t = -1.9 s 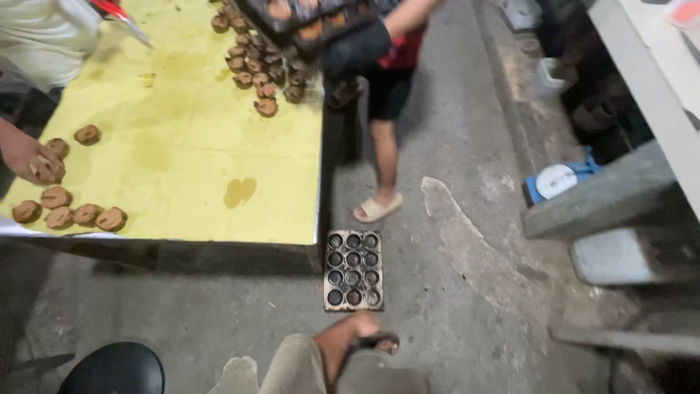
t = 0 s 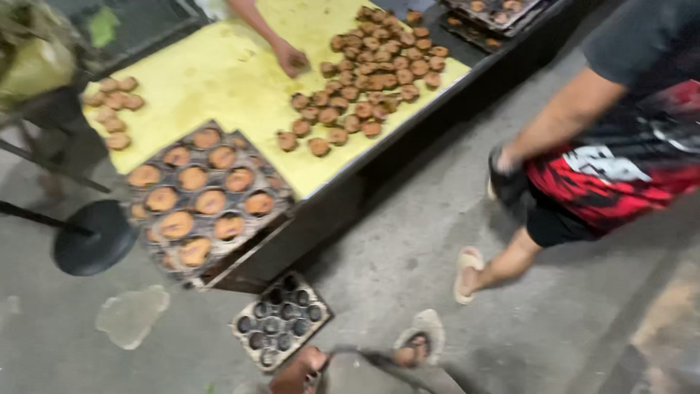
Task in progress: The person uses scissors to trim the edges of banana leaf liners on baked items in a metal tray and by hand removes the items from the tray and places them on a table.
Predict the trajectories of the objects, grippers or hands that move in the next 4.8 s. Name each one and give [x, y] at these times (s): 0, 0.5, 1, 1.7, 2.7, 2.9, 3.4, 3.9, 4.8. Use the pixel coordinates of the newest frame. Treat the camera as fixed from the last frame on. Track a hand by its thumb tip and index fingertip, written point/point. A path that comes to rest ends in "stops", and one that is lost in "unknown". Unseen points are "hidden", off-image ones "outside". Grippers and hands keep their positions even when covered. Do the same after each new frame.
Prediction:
dark metal muffin tray: [489, 9] [489, 9] [489, 9] [481, 46] stops
left hand: [337, 357]/[329, 367] [425, 263]/[419, 272] [445, 193]/[445, 198] [474, 103]/[470, 104] [438, 101]/[434, 99] [438, 102]/[437, 104] [437, 106]/[434, 107] [437, 107]/[435, 108] [434, 111]/[430, 113]

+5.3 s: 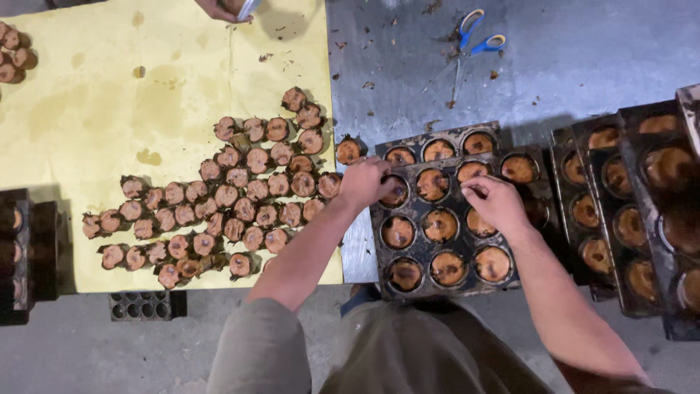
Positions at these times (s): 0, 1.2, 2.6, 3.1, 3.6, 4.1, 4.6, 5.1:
blue-handled scissors: [464, 53] [452, 47] [481, 165] [452, 179] [435, 182] [430, 182] [442, 171] [437, 182]
left hand: [391, 182]/[384, 178] [438, 144]/[424, 123] [359, 188]/[358, 180] [401, 183]/[402, 174] [401, 162]/[408, 158] [409, 189]/[409, 175] [410, 186]/[408, 178] [407, 181]/[407, 174]
right hand: [462, 189]/[463, 183] [456, 90]/[463, 85] [472, 166]/[471, 175] [445, 182]/[453, 178] [432, 187]/[441, 184] [426, 187]/[440, 184] [433, 176]/[448, 175] [431, 181]/[444, 182]

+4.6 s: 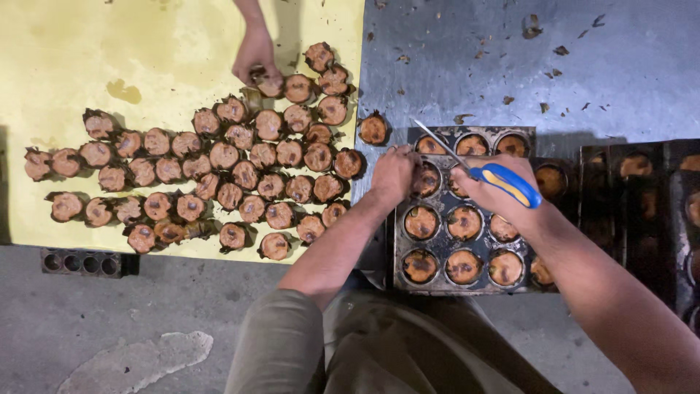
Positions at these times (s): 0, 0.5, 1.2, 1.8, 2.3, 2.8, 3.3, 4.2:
blue-handled scissors: [470, 172] [459, 181] [468, 163] [501, 174] [460, 168] [482, 171] [486, 152] [471, 168]
right hand: [454, 173]/[467, 174] [447, 177]/[457, 179] [454, 169]/[468, 176] [476, 174]/[483, 194] [447, 172]/[457, 176] [459, 173]/[473, 183] [458, 166]/[465, 175] [448, 173]/[459, 169]

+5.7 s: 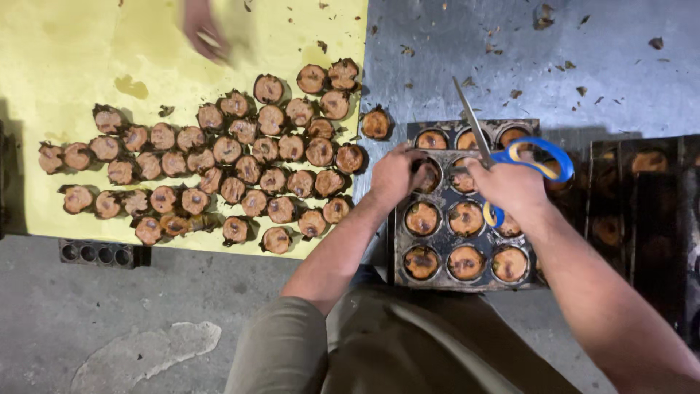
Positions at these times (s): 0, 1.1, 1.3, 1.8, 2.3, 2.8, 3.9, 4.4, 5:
blue-handled scissors: [491, 161] [494, 164] [458, 170] [483, 177] [480, 184] [495, 180] [552, 208] [540, 214] [526, 199]
round leaf-lined cake: [424, 175] [420, 179] [422, 180] [423, 179] [416, 181] [355, 150] [327, 152] stops
left hand: [425, 168]/[422, 154] [419, 180]/[415, 164] [419, 175]/[422, 160] [425, 183]/[420, 173] [422, 197]/[412, 167] [364, 151]/[351, 137] [464, 170]/[464, 166] [465, 169]/[471, 164] [431, 164]/[433, 155]
right hand: [464, 162]/[478, 167] [468, 167]/[475, 183] [441, 174]/[453, 183] [461, 177]/[461, 197] [457, 185]/[458, 200] [473, 170]/[462, 182] [531, 194]/[528, 215] [516, 201]/[512, 218] [502, 187]/[496, 203]

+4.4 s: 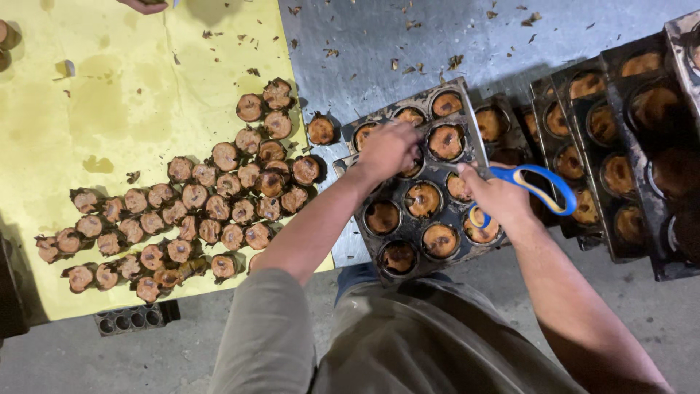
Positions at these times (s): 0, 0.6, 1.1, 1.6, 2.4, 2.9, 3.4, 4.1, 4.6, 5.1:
blue-handled scissors: [488, 173] [477, 161] [521, 160] [497, 144] [547, 144] [536, 148] [548, 186] [559, 230] [567, 259] [557, 253]
round leaf-lined cake: [408, 162] [408, 162] [412, 155] [294, 148] stops
round leaf-lined cake: [489, 125] [489, 125] [489, 125] [489, 125] [489, 125] [480, 137] [474, 123] [318, 136] [233, 143] [233, 143]
left hand: [408, 153]/[412, 147] [369, 162]/[367, 153] [408, 170]/[407, 143] [382, 138]/[377, 110] [355, 134]/[349, 107] [477, 122]/[485, 116] [470, 112]/[473, 106] [282, 127]/[279, 112] [456, 188]/[461, 174] [459, 196]/[458, 189]
right hand: [460, 169]/[466, 184] [450, 158]/[452, 174] [496, 155]/[489, 173] [475, 142]/[486, 153] [527, 131]/[533, 134] [511, 138]/[515, 157] [530, 169]/[525, 173] [542, 213]/[533, 221] [550, 242]/[539, 246] [539, 241]/[529, 250]

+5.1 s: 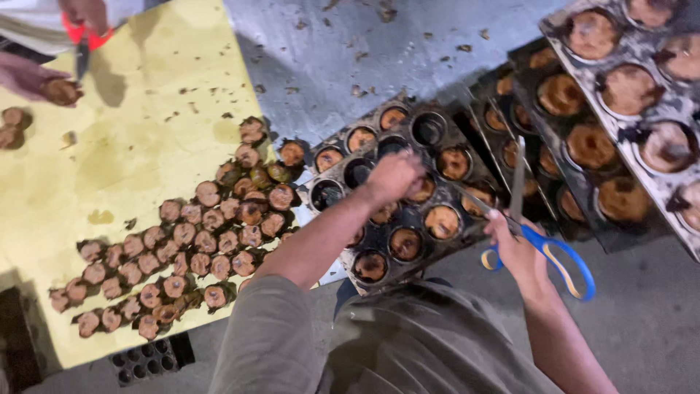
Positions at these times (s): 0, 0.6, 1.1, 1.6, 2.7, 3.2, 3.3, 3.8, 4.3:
blue-handled scissors: [515, 227] [526, 215] [517, 236] [539, 251] [497, 159] [490, 172] [488, 181] [464, 158] [483, 167]
round leaf-lined cake: [419, 187] [328, 162] [245, 137] [245, 137] hidden hidden hidden hidden hidden
left hand: [417, 185]/[415, 179] [319, 164]/[315, 158] [352, 142]/[348, 125] [455, 147]/[458, 144] [430, 136]/[434, 127] [443, 141]/[448, 129] [447, 145]/[451, 132] [436, 143]/[443, 136] [438, 133]/[442, 127]
right hand: [494, 217]/[490, 228] [499, 203]/[495, 217] [499, 221]/[488, 232] [522, 238]/[514, 251] [482, 154]/[495, 173] [472, 164]/[480, 181] [470, 168]/[471, 185] [452, 155]/[461, 169] [467, 157]/[460, 176]

